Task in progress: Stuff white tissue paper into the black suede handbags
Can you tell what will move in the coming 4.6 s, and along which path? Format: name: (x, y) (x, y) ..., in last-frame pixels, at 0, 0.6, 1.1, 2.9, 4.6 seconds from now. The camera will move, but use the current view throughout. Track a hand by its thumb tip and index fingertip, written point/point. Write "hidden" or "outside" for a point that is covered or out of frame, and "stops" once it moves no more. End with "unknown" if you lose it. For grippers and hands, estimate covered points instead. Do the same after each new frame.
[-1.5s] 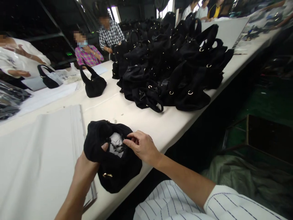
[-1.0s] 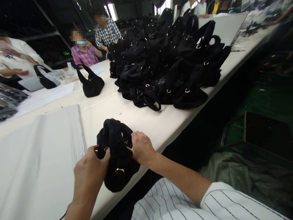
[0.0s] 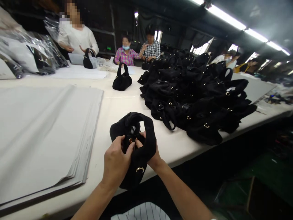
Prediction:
black suede handbag: (134, 152) (130, 151) (129, 153) (127, 149) (127, 142)
left hand: (131, 142)/(127, 138) (126, 141)/(126, 145) (125, 141)/(126, 144) (113, 121)/(117, 119) (114, 145)/(106, 135)

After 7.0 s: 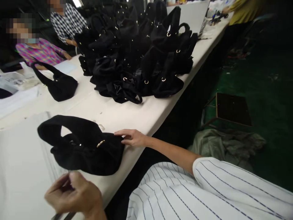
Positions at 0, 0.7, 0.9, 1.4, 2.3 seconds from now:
black suede handbag: (87, 149) (75, 151) (70, 153) (75, 148) (69, 149)
left hand: (72, 173)/(60, 172) (84, 168)/(77, 169) (90, 165)/(84, 167) (90, 160)/(85, 162) (83, 161)/(58, 164)
right hand: (122, 142)/(114, 135) (109, 138)/(109, 139) (107, 134)/(106, 134) (97, 139)/(100, 132) (94, 128)/(92, 126)

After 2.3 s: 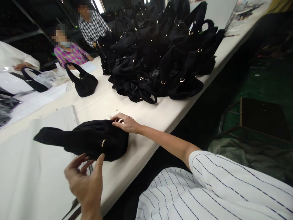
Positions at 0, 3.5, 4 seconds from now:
black suede handbag: (92, 140) (159, 173) (151, 201)
left hand: (103, 153)/(83, 152) (139, 176)/(124, 169) (129, 187)/(129, 184)
right hand: (112, 123)/(111, 121) (143, 134)/(135, 134) (152, 184)/(152, 189)

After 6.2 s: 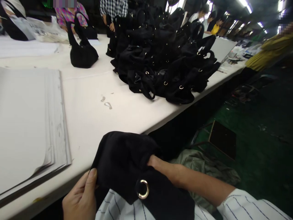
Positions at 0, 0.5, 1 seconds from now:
left hand: (96, 173)/(94, 170) (97, 179)/(98, 178) (101, 178)/(105, 177)
right hand: (141, 177)/(133, 177) (139, 165)/(139, 167) unknown

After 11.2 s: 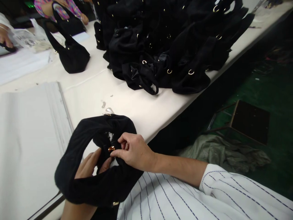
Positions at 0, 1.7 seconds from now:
black suede handbag: (103, 162) (106, 121)
left hand: (111, 160)/(107, 149) (82, 123)/(93, 116)
right hand: (109, 155)/(120, 148) (123, 101)/(119, 99)

